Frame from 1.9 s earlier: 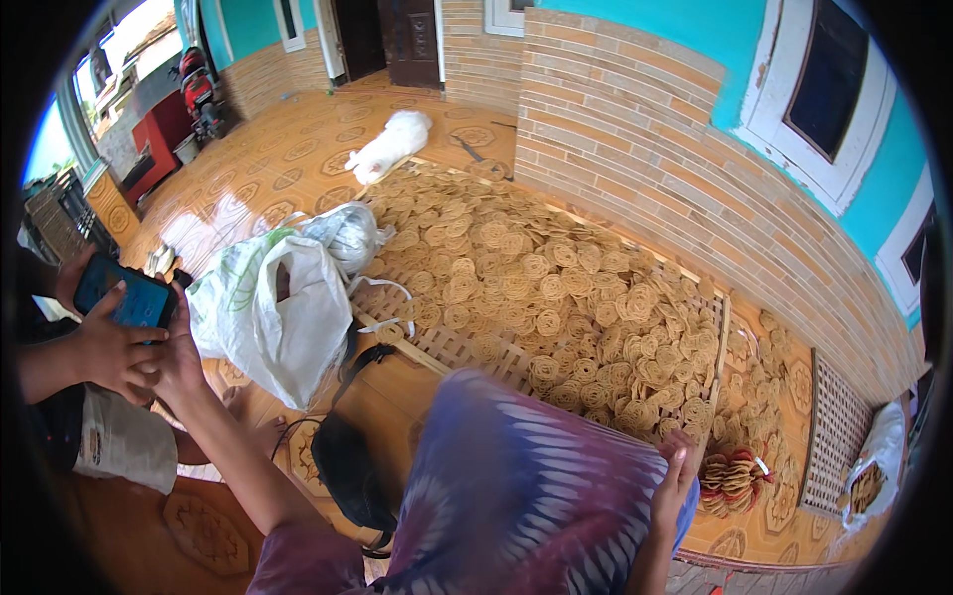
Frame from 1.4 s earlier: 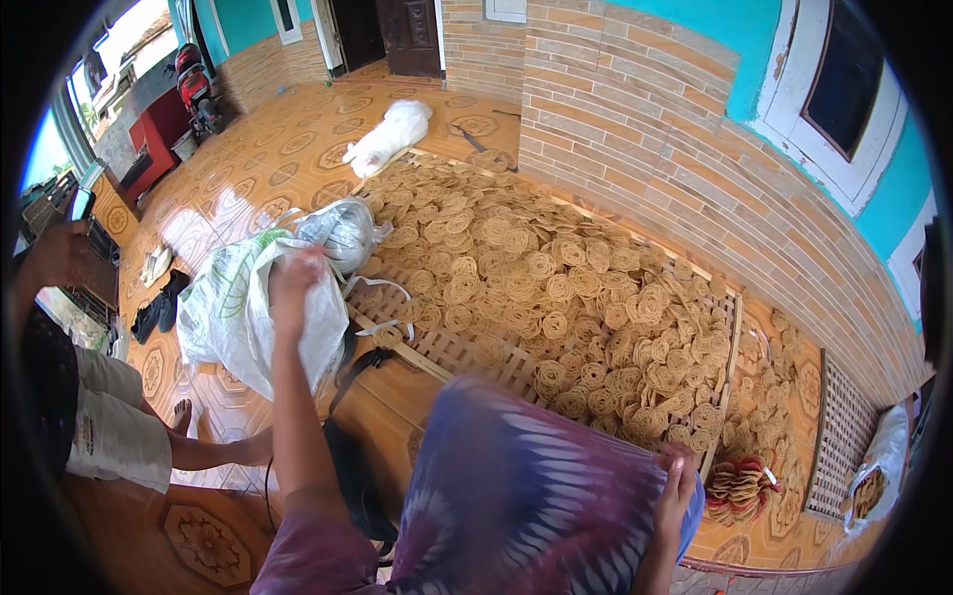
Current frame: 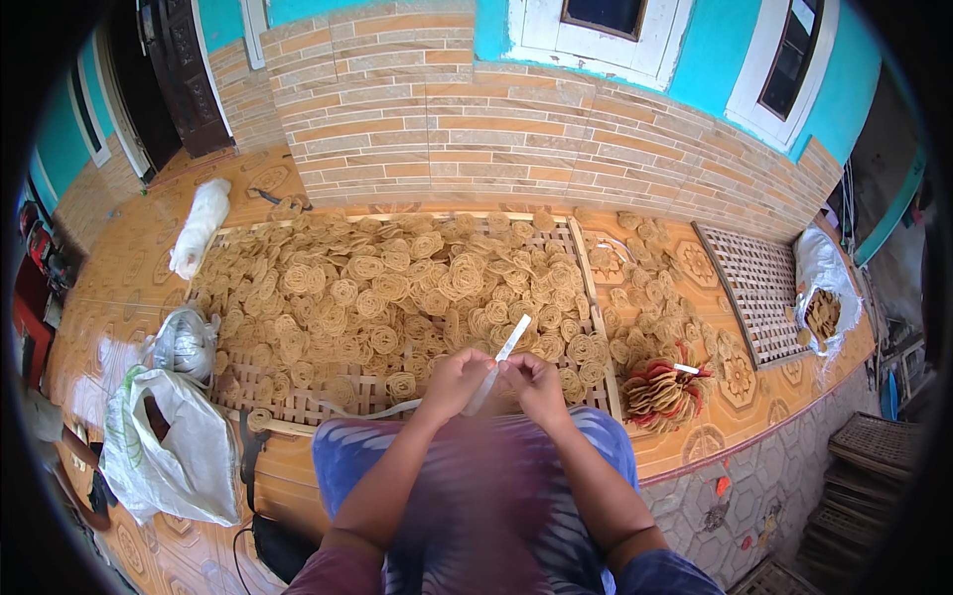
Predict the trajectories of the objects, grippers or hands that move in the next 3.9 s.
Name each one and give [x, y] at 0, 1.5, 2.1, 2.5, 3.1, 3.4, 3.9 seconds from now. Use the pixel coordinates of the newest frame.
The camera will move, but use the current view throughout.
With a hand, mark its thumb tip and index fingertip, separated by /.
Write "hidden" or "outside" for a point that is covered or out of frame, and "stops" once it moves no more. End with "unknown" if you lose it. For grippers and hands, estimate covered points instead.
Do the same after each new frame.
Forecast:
left hand: [490, 364]/[489, 366] [493, 376]/[491, 370] [495, 374]/[493, 370] [497, 379]/[496, 380] [478, 357]/[480, 361] [480, 347]/[484, 351] [480, 345]/[484, 343]
right hand: [502, 366]/[499, 367] [502, 369]/[503, 372] [508, 361]/[509, 365] [508, 360]/[510, 367] [512, 339]/[519, 325] [521, 332]/[524, 322] [513, 332]/[518, 325]

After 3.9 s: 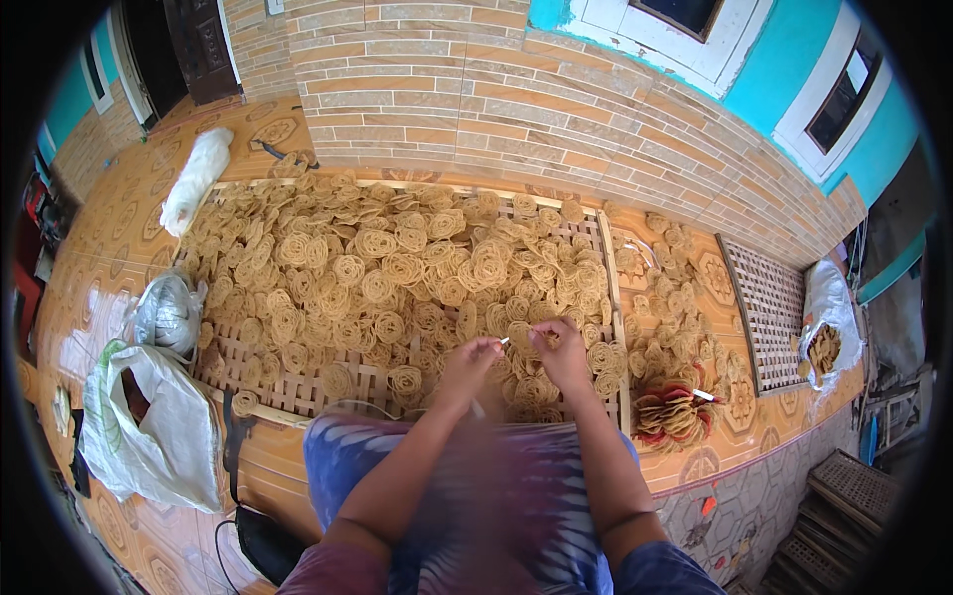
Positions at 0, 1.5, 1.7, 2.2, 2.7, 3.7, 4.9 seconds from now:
tan spiral cracker: [523, 336] [504, 333] [503, 334] [510, 349] hidden hidden hidden
left hand: [497, 345]/[499, 341] [500, 348]/[500, 344] [502, 349]/[502, 345] [501, 349]/[500, 345] [499, 365]/[495, 356] [492, 348]/[495, 346] [494, 356]/[491, 353]
right hand: [533, 333]/[538, 326] [512, 341]/[516, 336] [512, 342]/[517, 336] [515, 343]/[514, 333] [507, 350]/[513, 345] [505, 345]/[502, 338] [508, 347]/[508, 338]

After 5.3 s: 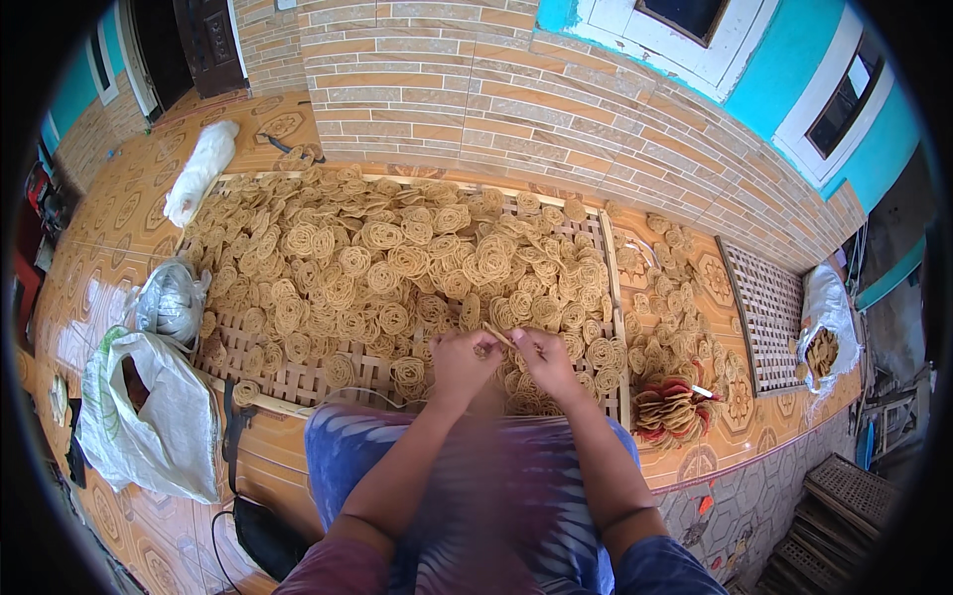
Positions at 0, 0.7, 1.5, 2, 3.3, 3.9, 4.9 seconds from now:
white plastic string: [497, 345] [507, 348] [499, 365] [486, 381] [496, 332] [490, 338] [490, 370]
tan spiral cracker: hidden hidden [524, 309] [495, 322] hidden hidden hidden
left hand: [498, 350]/[495, 346] [502, 353]/[499, 342] [494, 338]/[490, 334] [490, 334]/[490, 333] [494, 333]/[493, 319] [490, 345]/[486, 342] [493, 338]/[484, 337]
right hand: [511, 342]/[509, 332] [520, 350]/[518, 343] [536, 311]/[536, 304] [508, 324]/[508, 321] [507, 336]/[508, 328] [517, 331]/[526, 304] [510, 326]/[509, 318]

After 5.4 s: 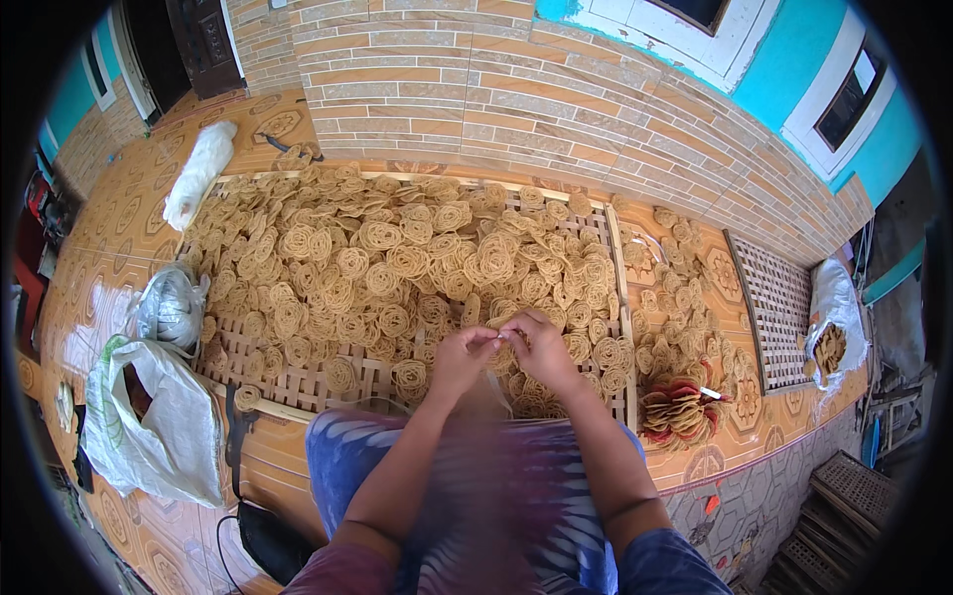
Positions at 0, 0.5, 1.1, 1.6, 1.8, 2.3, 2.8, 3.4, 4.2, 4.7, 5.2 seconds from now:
white plastic string: [499, 342] [494, 331] [495, 334] [494, 340] [493, 342] [499, 345] [499, 336] [495, 339] [500, 378] [505, 382] [512, 389]
right hand: [509, 334]/[506, 329] [510, 328]/[510, 304] [506, 333]/[503, 314] [501, 339]/[495, 320] [506, 332]/[500, 315] [513, 342]/[513, 335] [505, 329]/[506, 325] [521, 317]/[522, 305] [520, 320]/[513, 315] [516, 328]/[526, 321] [515, 328]/[521, 311]

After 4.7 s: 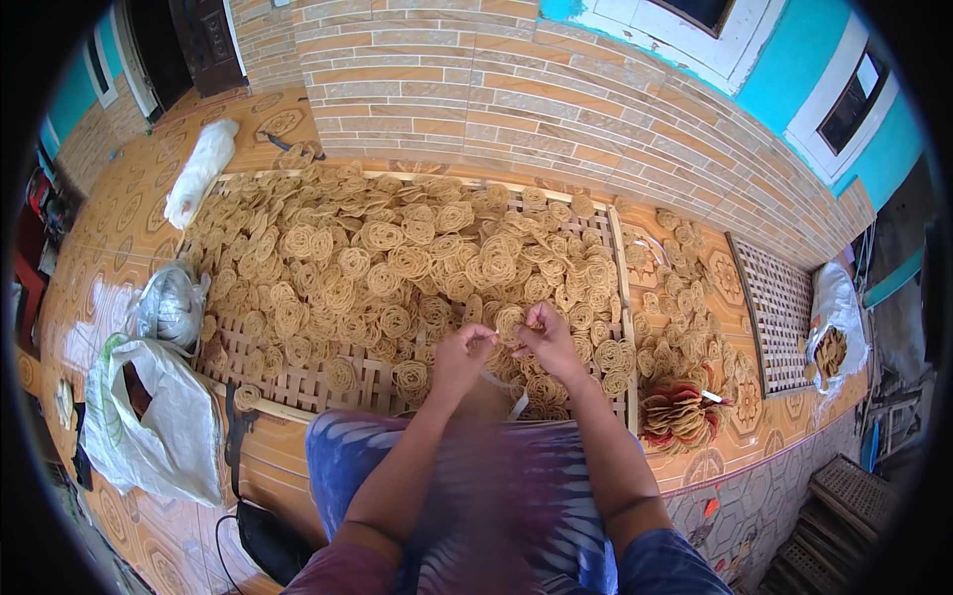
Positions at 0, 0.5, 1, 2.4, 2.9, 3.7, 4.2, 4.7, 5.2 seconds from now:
white plastic string: [506, 384] [513, 391] [514, 389] [503, 341] [494, 337] [496, 338] [497, 343] [506, 340] [506, 339]
right hand: [518, 330]/[527, 322] [517, 330]/[523, 313] [504, 335]/[495, 319] [512, 335]/[510, 323] [510, 327]/[512, 320] [513, 333]/[508, 321] [509, 339]/[504, 324] [516, 340]/[513, 332] [514, 333]/[515, 324]

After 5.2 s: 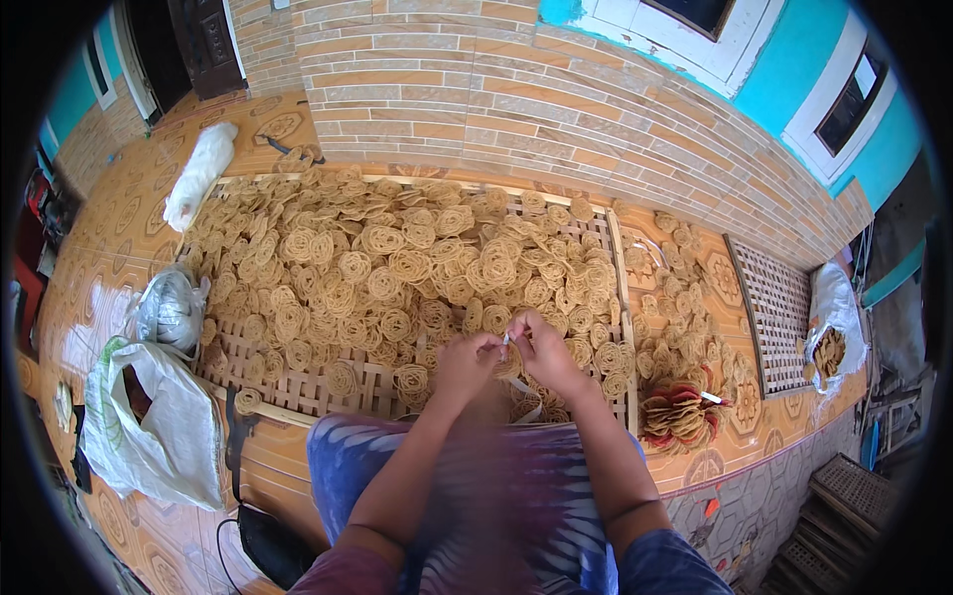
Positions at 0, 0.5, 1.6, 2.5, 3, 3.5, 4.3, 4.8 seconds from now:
white plastic string: [506, 342] [493, 336] [494, 340] [475, 327] [484, 336] [505, 363] [509, 375] [510, 371]
white woven sack with green print: [150, 425] [150, 425] [150, 425] [150, 425] [150, 425] [150, 425] [154, 450] [173, 455]
tan spiral cracker: hidden [499, 322] [488, 340] hidden hidden hidden hidden hidden
tan spiral cracker: hidden hidden hidden [478, 319] [481, 331] [495, 369] stops
left hand: [502, 350]/[497, 344] [485, 341]/[484, 342] [485, 334]/[482, 331] [473, 334]/[475, 335] [487, 340]/[488, 338] [471, 373]/[463, 349] [202, 497]/[200, 502] [174, 426]/[174, 418]
right hand: [514, 336]/[516, 327] [507, 325]/[514, 315] [502, 341]/[503, 327] [484, 329]/[491, 325] [496, 333]/[496, 324] [522, 353]/[531, 347] [528, 362]/[539, 355] [529, 359]/[541, 351]

